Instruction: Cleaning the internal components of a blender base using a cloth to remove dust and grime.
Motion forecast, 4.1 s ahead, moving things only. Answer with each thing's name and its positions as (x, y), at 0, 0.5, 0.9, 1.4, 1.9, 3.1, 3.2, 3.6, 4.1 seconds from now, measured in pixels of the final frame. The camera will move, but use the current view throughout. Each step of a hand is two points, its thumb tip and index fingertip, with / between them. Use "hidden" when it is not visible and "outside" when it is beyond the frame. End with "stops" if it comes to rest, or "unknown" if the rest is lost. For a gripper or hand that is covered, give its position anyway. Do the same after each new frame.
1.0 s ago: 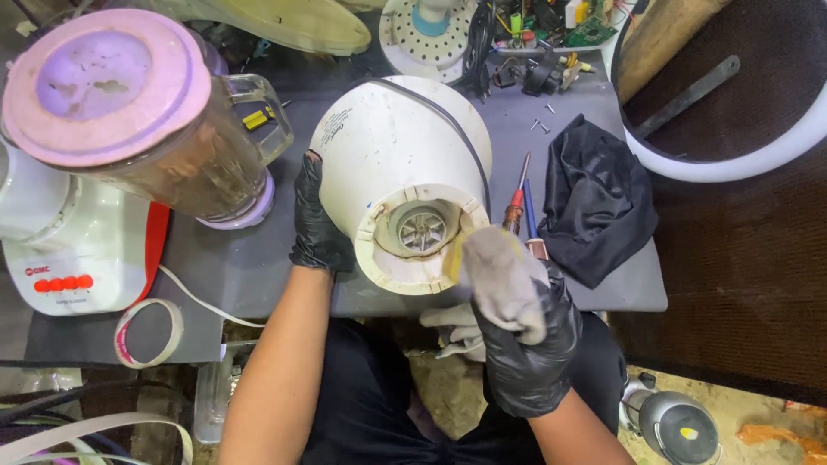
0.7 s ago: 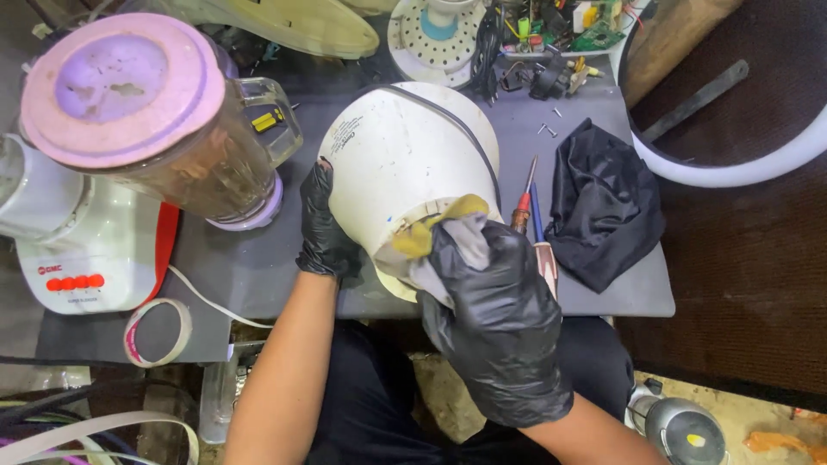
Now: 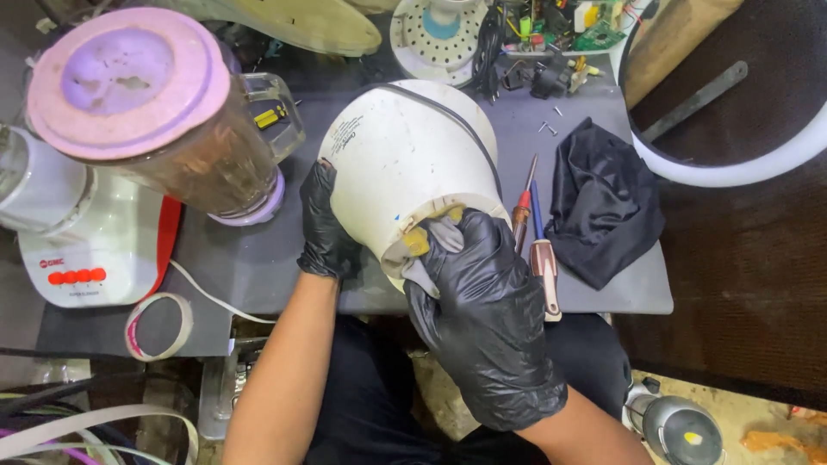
white blender base: (408, 174) (414, 180) (409, 177) (407, 175) (408, 167) (402, 190) (404, 188) (405, 186) (401, 180)
grey and yellow cleaning cloth: (424, 251) (422, 257) (475, 266) (504, 247) (482, 260) (519, 242) (532, 238) (488, 276) (487, 274)
left hand: (330, 163)/(348, 142) (330, 166)/(348, 142) (324, 159)/(344, 137) (323, 157)/(347, 130) (343, 143)/(361, 126) (325, 139)/(359, 142) (327, 140)/(360, 140) (338, 138)/(362, 136) (323, 163)/(338, 189)
right hand: (420, 272)/(425, 228) (421, 289)/(426, 241) (478, 274)/(466, 264) (520, 227)/(508, 194) (487, 265)/(488, 222) (562, 166)/(556, 148) (548, 167)/(552, 145) (493, 193)/(510, 151) (492, 198)/(506, 166)

